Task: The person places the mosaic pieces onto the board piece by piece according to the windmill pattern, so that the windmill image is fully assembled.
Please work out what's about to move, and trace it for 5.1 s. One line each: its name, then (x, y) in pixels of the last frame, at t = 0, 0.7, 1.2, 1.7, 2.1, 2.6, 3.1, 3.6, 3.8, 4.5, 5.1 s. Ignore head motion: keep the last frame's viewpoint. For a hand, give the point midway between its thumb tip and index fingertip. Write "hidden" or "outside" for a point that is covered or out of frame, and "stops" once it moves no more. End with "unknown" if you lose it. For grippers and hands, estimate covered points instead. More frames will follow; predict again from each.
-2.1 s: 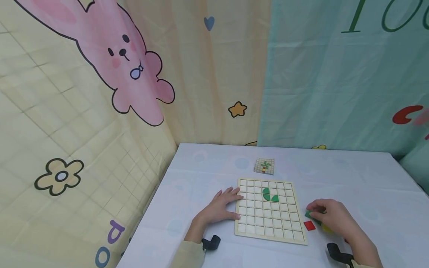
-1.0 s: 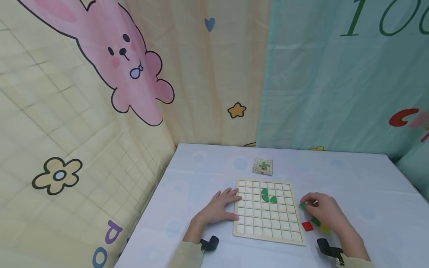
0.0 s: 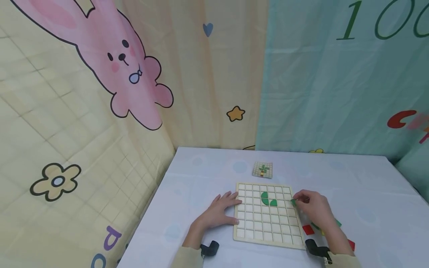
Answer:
green quarter-circle mosaic piece: (294, 203) (286, 202) (282, 202) stops
right hand: (295, 202) (287, 202) (284, 202) (281, 203) (280, 204) (280, 205) (285, 201) (295, 202) (297, 203) (306, 205) (314, 212)

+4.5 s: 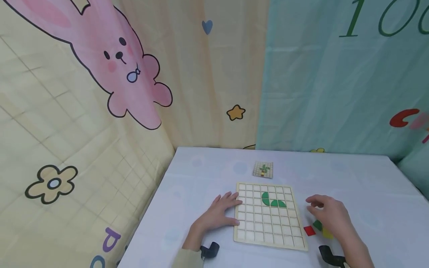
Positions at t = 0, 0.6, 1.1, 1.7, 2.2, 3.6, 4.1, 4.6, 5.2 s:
green quarter-circle mosaic piece: hidden hidden (320, 218) (320, 218) (319, 218) (317, 214) (315, 212) (311, 207) (302, 205)
right hand: (307, 206) (315, 213) (320, 221) (321, 222) (320, 221) (319, 214) (316, 212) (310, 207) (302, 204)

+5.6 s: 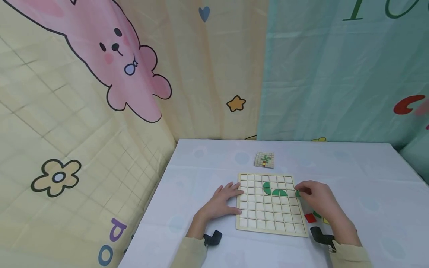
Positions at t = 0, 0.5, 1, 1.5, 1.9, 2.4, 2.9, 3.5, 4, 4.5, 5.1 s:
green quarter-circle mosaic piece: (298, 194) (291, 194) (281, 194) (273, 196) (269, 198) stops
right hand: (297, 193) (290, 192) (280, 193) (272, 194) (267, 197) (264, 197) (264, 197) (271, 194) (280, 192) (295, 192) (315, 195)

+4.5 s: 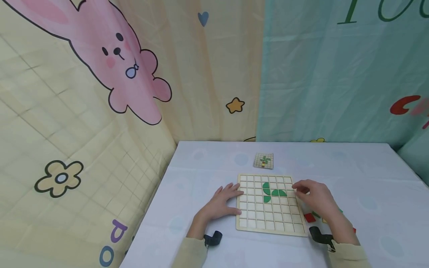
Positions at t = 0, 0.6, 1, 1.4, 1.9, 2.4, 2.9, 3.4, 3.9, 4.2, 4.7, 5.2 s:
green quarter-circle mosaic piece: (338, 211) (338, 211) (338, 211) (338, 211) (338, 210) (334, 208) (332, 207) (332, 207) (333, 206) (333, 203) (327, 197) (316, 190)
right hand: (294, 192) (314, 195) (329, 199) (338, 206) (336, 212) (335, 212) (333, 211) (335, 209) (337, 207) (336, 205) (330, 198) (318, 192)

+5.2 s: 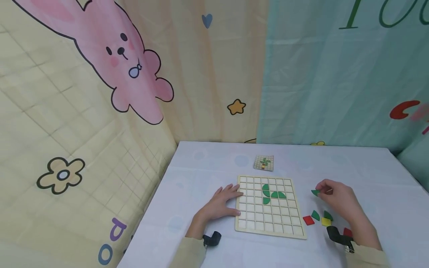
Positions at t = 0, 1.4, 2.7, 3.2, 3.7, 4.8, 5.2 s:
green quarter-circle mosaic piece: (316, 192) (288, 186) (261, 193) (258, 197) (257, 199) stops
right hand: (317, 195) (288, 186) (261, 193) (258, 197) (257, 199) (257, 202) (258, 198)

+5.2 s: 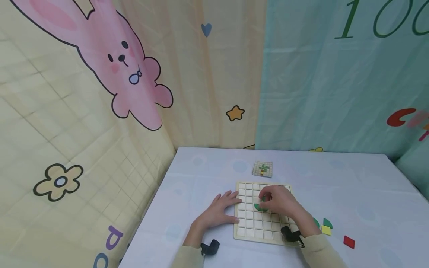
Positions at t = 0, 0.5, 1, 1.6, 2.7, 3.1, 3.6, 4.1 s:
green quarter-circle mosaic piece: (316, 223) (316, 223) (316, 223) (316, 223) (314, 219) (315, 218) (316, 214) (313, 210)
right hand: (258, 204) (268, 199) (286, 201) (307, 213) (313, 222) (313, 221) (313, 218) (311, 212)

